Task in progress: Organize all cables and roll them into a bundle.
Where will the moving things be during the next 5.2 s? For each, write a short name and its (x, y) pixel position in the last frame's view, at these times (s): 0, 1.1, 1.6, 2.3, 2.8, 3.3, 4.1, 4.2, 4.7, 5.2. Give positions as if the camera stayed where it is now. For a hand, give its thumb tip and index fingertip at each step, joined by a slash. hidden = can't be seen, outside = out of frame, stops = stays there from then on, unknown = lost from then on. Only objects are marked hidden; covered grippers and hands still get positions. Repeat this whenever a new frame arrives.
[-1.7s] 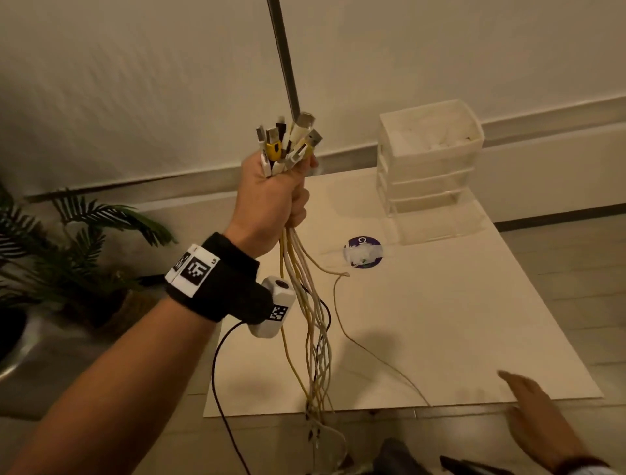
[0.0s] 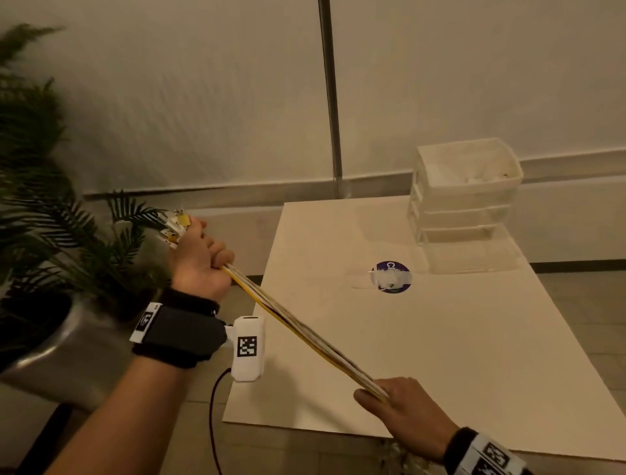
bundle of white, yellow and black cables: (291, 323) (359, 373) (366, 318) (396, 276) (411, 272) (381, 285) (388, 287) (388, 289) (357, 256) (315, 255)
left hand: (192, 217)/(205, 224) (345, 295)/(342, 288) unknown
right hand: (354, 389)/(388, 407) (414, 353)/(435, 357) (417, 298)/(430, 286) (381, 300)/(373, 293) (399, 266)/(395, 289) (403, 262)/(398, 287) (404, 287)/(407, 290) (409, 292)/(412, 297) (355, 336)/(379, 345) (406, 345)/(430, 356)

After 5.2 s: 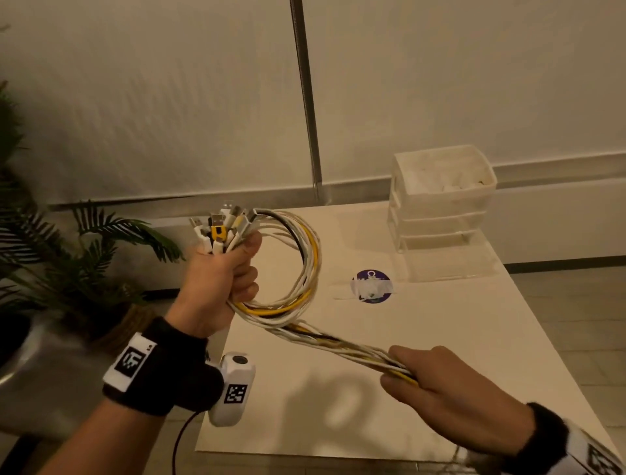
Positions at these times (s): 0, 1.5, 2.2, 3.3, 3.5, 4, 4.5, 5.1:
bundle of white, yellow and black cables: (282, 279) (359, 336) (364, 333) (372, 281) (369, 285) (354, 250) (329, 240) (313, 263)
left hand: (260, 243)/(251, 249) (386, 294)/(392, 289) (386, 299)/(396, 271) (369, 256)/(371, 254) (375, 263)/(378, 255) (338, 221)/(331, 226) (306, 212)/(303, 224) (292, 243)/(288, 249)
right hand: (379, 374)/(404, 383) (389, 294)/(390, 269) (387, 283)/(390, 258) (373, 255)/(374, 247) (379, 255)/(367, 247) (391, 282)/(366, 259) (309, 321)/(313, 308) (348, 323)/(346, 309)

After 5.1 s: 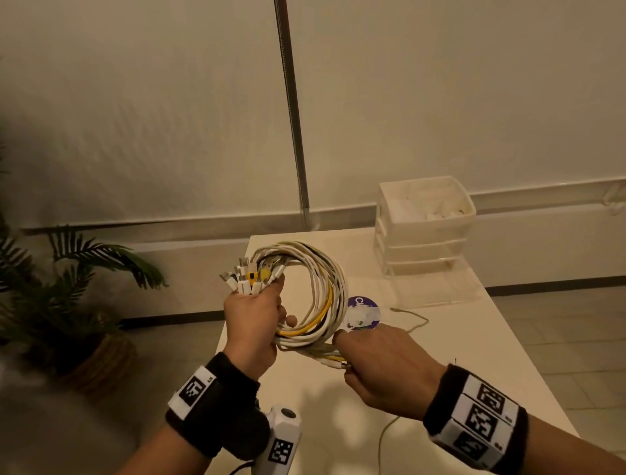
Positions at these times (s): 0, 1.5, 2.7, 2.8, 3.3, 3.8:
bundle of white, yellow and black cables: (303, 297) (334, 350) (335, 381) (337, 383) (337, 387) (349, 410)
left hand: (281, 276)/(278, 282) (306, 342)/(311, 348) (339, 379)/(307, 327) (341, 378)/(327, 361) (347, 384)/(328, 321) (330, 390)/(353, 320)
right hand: (339, 359)/(336, 344) (344, 361)/(352, 356) (357, 406)/(332, 376) (359, 407)/(325, 364) (365, 422)/(335, 392) (371, 420)/(369, 412)

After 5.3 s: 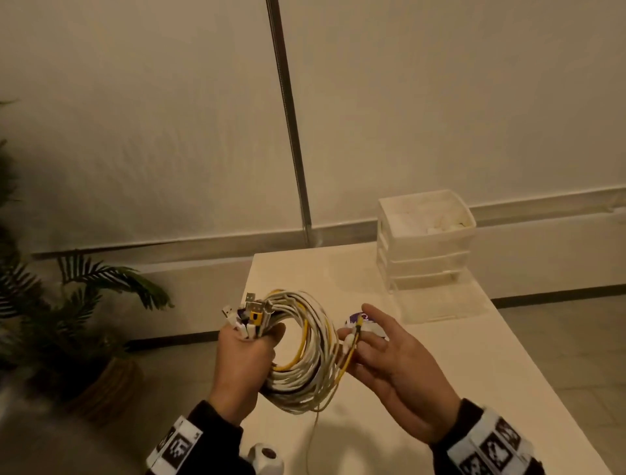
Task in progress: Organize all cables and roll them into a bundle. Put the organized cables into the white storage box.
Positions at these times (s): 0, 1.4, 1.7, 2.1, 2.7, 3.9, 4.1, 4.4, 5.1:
bundle of white, yellow and black cables: (298, 351) (311, 332) (305, 321) (289, 331) (354, 367) (331, 331) (335, 355) (343, 373) (433, 317)
left hand: (277, 328)/(280, 322) (300, 316)/(297, 307) (295, 305)/(293, 295) (283, 316)/(286, 304) (350, 338)/(350, 319) (306, 314)/(305, 310) (312, 334)/(304, 330) (333, 358)/(318, 343) (425, 327)/(418, 304)
right hand: (355, 347)/(357, 311) (375, 414)/(351, 353) (333, 386)/(353, 319) (343, 376)/(353, 386) (347, 325)/(347, 322) (365, 385)/(337, 352) (345, 358)/(337, 348) (343, 377)/(343, 359) (448, 323)/(440, 315)

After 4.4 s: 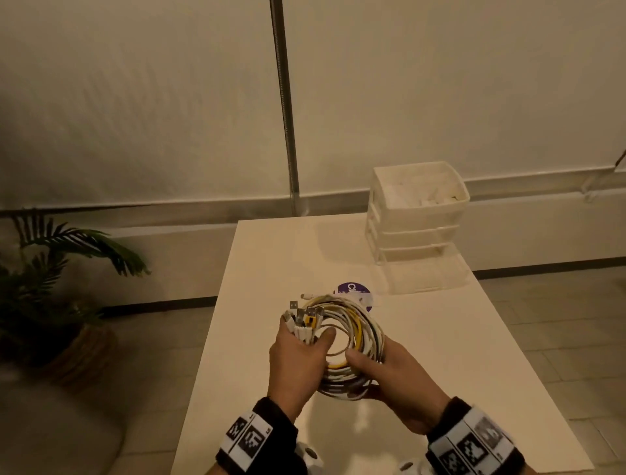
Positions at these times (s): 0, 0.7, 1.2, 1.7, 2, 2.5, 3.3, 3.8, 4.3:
bundle of white, yellow and black cables: (340, 343) (425, 289) (426, 261) (419, 275) (418, 279) (420, 268) stops
left hand: (331, 329)/(315, 314) (419, 299)/(413, 276) (424, 268)/(419, 245) (418, 272)/(412, 270) (418, 268)/(389, 264) (415, 263)/(406, 250) (392, 257)/(380, 240) (390, 256)/(386, 248) (383, 265)/(383, 241)
right hand: (344, 348)/(342, 330) (442, 295)/(433, 287) (442, 263)/(440, 258) (434, 267)/(438, 267) (427, 269)/(436, 272) (441, 263)/(433, 252) (417, 270)/(403, 256) (454, 258)/(454, 242) (468, 263)/(458, 236)

